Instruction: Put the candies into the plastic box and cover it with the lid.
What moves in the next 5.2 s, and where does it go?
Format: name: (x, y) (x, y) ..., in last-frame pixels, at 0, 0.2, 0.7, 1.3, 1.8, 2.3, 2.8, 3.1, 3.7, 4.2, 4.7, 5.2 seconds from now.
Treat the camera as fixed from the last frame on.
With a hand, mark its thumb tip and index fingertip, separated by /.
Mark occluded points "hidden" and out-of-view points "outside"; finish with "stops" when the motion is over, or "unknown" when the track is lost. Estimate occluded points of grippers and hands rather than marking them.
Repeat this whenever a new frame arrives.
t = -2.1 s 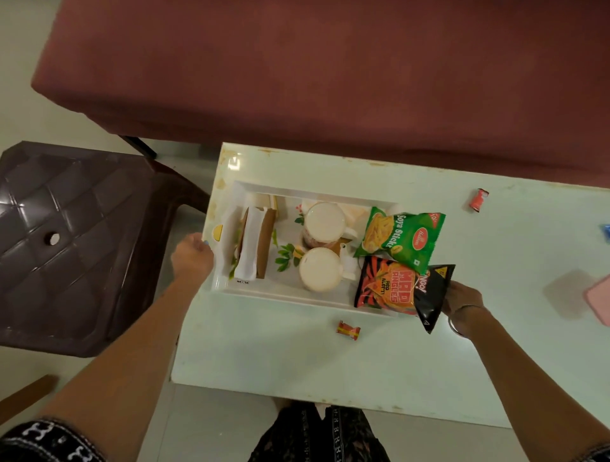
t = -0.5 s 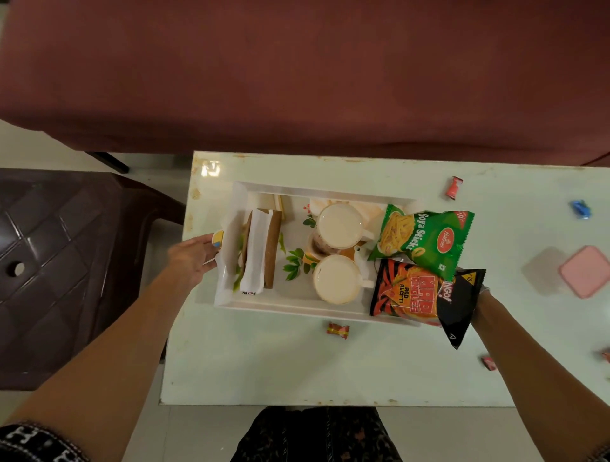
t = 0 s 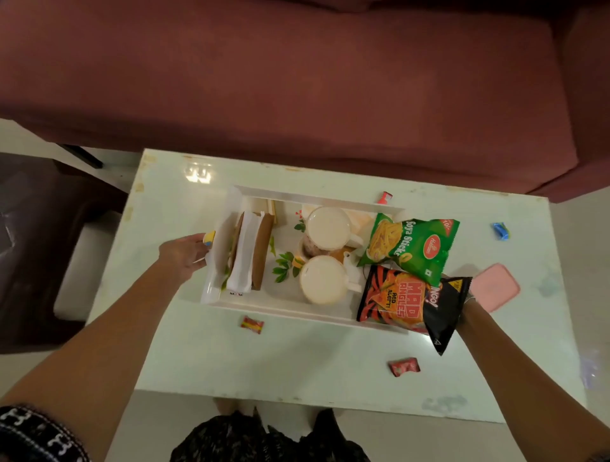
white serving tray with mugs and snacks: (310, 257) (325, 265) (325, 272) (321, 272) (326, 273) stops
clear plastic box: (470, 288) (470, 288) (470, 288) (470, 288) (470, 288) (470, 288) (473, 308) (474, 318) (478, 343) (459, 337) (462, 333) (457, 316)
pink plastic lid: (495, 288) (495, 288) (495, 288) (495, 288) (495, 288) (495, 288) (494, 280) (500, 286) (507, 332) (526, 308) stops
left hand: (210, 249)/(212, 243) (224, 260)/(230, 253) (226, 269)/(234, 263) (220, 264)/(227, 259) (239, 236)/(237, 226) (414, 273)/(412, 261) (493, 340)/(497, 329) (478, 334)/(473, 331) (476, 326)/(473, 334) (453, 332)/(459, 336) (448, 334)/(463, 343) (440, 368)/(444, 365)

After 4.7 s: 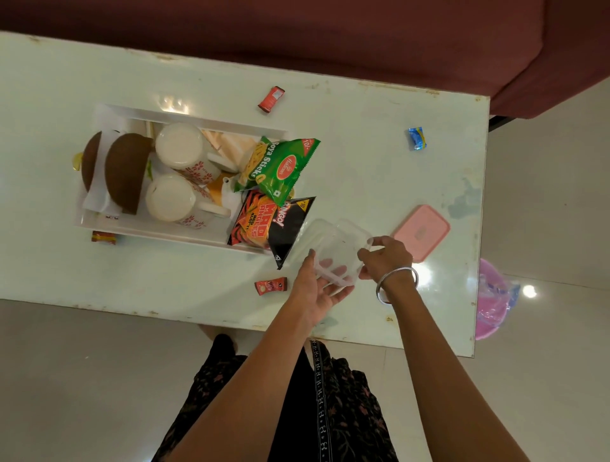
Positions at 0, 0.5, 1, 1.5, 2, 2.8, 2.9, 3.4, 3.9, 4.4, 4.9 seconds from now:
clear plastic box: (341, 252) (342, 235) stops
red wrapped candy: (271, 285) (271, 285) (283, 282) (205, 279) (125, 240) (299, 328) (321, 294) (345, 235) (346, 224) stops
yellow-brown wrapped candy: (104, 237) (104, 237) (104, 237) (104, 237) (103, 240) hidden hidden hidden (337, 242) stops
blue wrapped candy: (417, 138) (417, 138) (417, 138) (417, 138) (417, 138) (417, 138) (417, 138) (417, 138) (417, 138) (405, 148) (383, 212)
orange and blue wrapped candy: (395, 296) (395, 296) (372, 292) (302, 290) (295, 289) (322, 294) (342, 278) (360, 243) hidden hidden hidden
left hand: (315, 251)/(336, 263) (301, 286)/(304, 284) (277, 312)/(279, 283) (201, 278)/(201, 279) (130, 247)/(124, 247) (304, 320)/(304, 319) (325, 294)/(326, 296) (351, 234)/(346, 234) (345, 233)/(344, 226) (338, 248)/(336, 229) (338, 253)/(335, 235)
right hand: (362, 252)/(366, 243) (391, 243)/(393, 240) (358, 293)/(364, 284) (295, 291)/(290, 286) (289, 288)/(281, 282) (316, 289)/(319, 283) (337, 276)/(339, 270) (363, 244)/(359, 227) (398, 183)/(400, 167) (398, 169)/(399, 151) (381, 206)/(381, 206)

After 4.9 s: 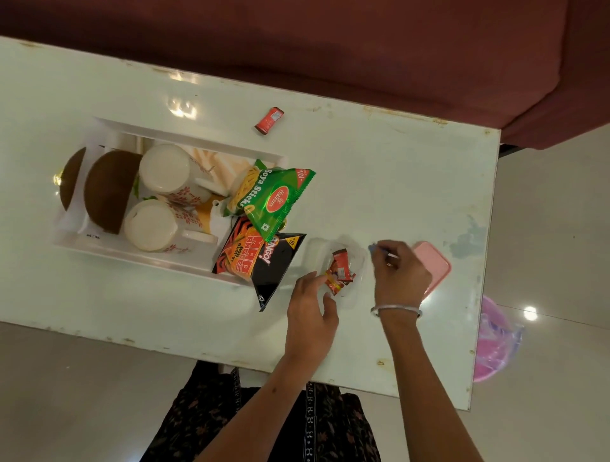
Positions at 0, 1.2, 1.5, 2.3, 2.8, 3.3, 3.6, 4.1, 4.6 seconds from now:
clear plastic box: (335, 268) (335, 268) (335, 268) (335, 268) (335, 268) (327, 264) (319, 287) (338, 280) (341, 280)
pink plastic lid: (428, 267) (428, 267) (428, 267) (419, 270) (413, 269) (346, 267) (338, 268) (341, 273) (343, 274)
red wrapped candy: (269, 120) (276, 112) (278, 124) (351, 282) (348, 288) hidden hidden hidden hidden
blue wrapped candy: (379, 251) (351, 261) (351, 261) (351, 261) (351, 261) hidden hidden hidden hidden
left hand: (328, 293)/(327, 272) (281, 138)/(279, 125) (277, 134)/(275, 133) (364, 277)/(348, 260) (324, 300)/(317, 273) (311, 299)/(317, 274) (311, 301)/(321, 276) (334, 304)/(319, 241) (332, 301)/(325, 236)
right hand: (377, 246)/(377, 245) (366, 269)/(366, 257) (360, 263)/(362, 252) (396, 284)/(417, 270) (386, 271)/(431, 255) (320, 281)/(366, 244) (317, 283)/(359, 249) (346, 313)/(362, 240) (355, 311)/(361, 240)

